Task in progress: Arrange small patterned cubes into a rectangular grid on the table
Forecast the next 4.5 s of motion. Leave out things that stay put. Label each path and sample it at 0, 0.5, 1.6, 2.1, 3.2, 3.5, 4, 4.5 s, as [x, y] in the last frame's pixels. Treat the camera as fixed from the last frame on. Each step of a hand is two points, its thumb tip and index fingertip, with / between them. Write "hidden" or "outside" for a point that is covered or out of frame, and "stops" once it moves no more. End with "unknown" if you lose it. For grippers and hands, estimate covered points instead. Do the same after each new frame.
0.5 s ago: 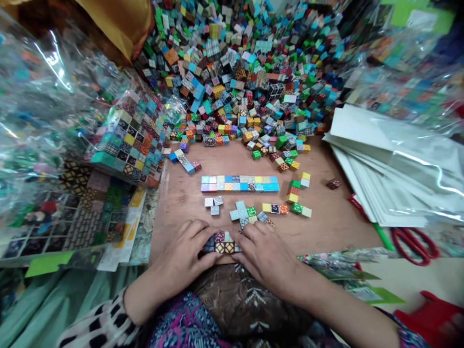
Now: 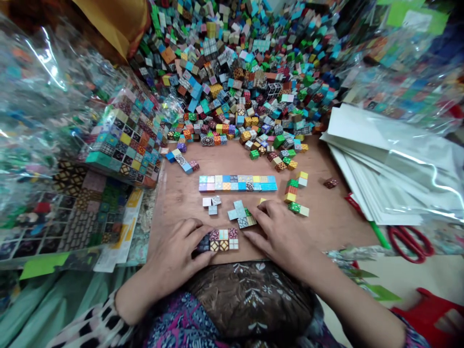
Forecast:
block of dark, lattice and white cubes: [215, 241] [218, 243] [211, 241] [189, 235] [197, 230] [198, 229] stops
small white and grey cube cluster: [212, 204] [212, 204] [211, 205] [222, 215] [226, 225] stops
teal and green cube cluster: [244, 216] [252, 222] hidden hidden hidden hidden hidden hidden
single teal cube: [239, 205] [253, 211] hidden hidden hidden hidden hidden hidden
left hand: [211, 250]/[213, 231] [216, 251]/[217, 231] [213, 250]/[214, 231] [190, 242]/[190, 224] [197, 238]/[197, 218] [197, 237]/[197, 217] [199, 237]/[198, 217] [208, 239]/[205, 214]
right hand: [249, 230]/[246, 209] [255, 235]/[256, 221] [223, 212]/[215, 204] [223, 222]/[222, 213] [228, 234]/[220, 218] [230, 235]/[221, 217] [227, 232]/[221, 216] [240, 238]/[235, 219]

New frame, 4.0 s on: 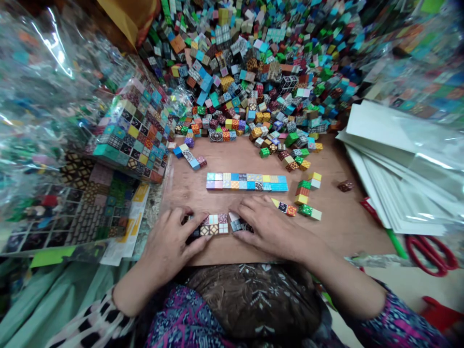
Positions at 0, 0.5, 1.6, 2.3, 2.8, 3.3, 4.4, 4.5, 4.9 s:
block of dark, lattice and white cubes: [205, 226] [207, 226] [210, 225] [210, 225] [200, 226] [201, 226] [220, 227] stops
teal and green cube cluster: hidden hidden [268, 224] [255, 228] [258, 227] [270, 221] [276, 226] [277, 227] [268, 227]
left hand: [205, 235]/[205, 214] [214, 238]/[211, 212] [233, 233]/[235, 216] [232, 235]/[235, 217] [246, 234]/[248, 226] [247, 232]/[252, 216] [229, 244]/[229, 216] [233, 243]/[233, 218] [238, 238]/[239, 219]
right hand: [235, 232]/[229, 215] [248, 238]/[243, 218] [290, 223]/[286, 212] [251, 241]/[250, 230] [254, 236]/[255, 220] [259, 238]/[258, 226] [294, 225]/[289, 208] [289, 232]/[286, 213] [273, 238]/[271, 214]

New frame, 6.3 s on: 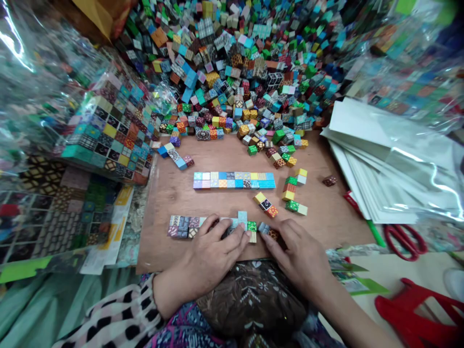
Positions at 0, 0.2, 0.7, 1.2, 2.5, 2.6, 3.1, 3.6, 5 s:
block of dark, lattice and white cubes: [207, 228] [206, 228] [212, 229] [213, 229] [217, 229] [217, 228] [216, 228] [217, 229] [220, 230]
green and cream cube pair: [297, 208] [297, 208] [297, 208] [297, 208] [297, 208] [297, 208] [297, 208] [297, 208] [271, 234]
single teal cube: [242, 216] [242, 216] [242, 215] [241, 217] [288, 222] [288, 222] [301, 204] [308, 194] [308, 198]
left hand: [240, 248]/[250, 236] [240, 248]/[250, 236] [240, 249]/[249, 236] [240, 248]/[250, 235] [242, 240]/[247, 224] stops
right hand: [267, 235]/[266, 228] [263, 238]/[266, 222] [263, 242]/[256, 224] [253, 223]/[242, 216] [288, 225]/[286, 219] [287, 226]/[285, 218] [304, 213]/[300, 204] [307, 196]/[306, 190] [269, 243]/[263, 219]

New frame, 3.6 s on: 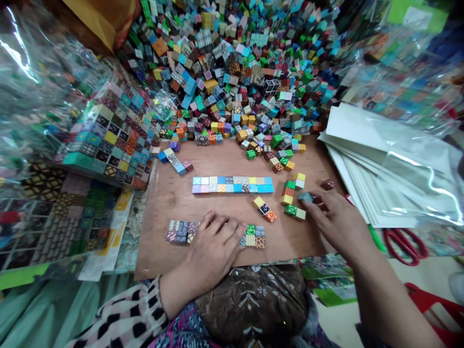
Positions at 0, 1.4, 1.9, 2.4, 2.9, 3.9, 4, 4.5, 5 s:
green and cream cube pair: [295, 212] [269, 240] [269, 237] stops
right hand: [306, 200]/[305, 194] [268, 249]/[262, 224] [269, 245]/[261, 226] [264, 245]/[259, 222] [263, 244]/[258, 224] stops

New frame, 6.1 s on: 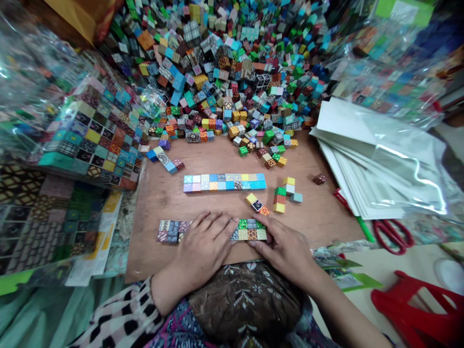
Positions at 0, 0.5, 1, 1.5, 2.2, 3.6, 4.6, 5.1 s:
right hand: [255, 239]/[253, 215] [255, 238]/[255, 210] [255, 238]/[253, 213] [256, 237]/[260, 203] [255, 238]/[252, 215] stops

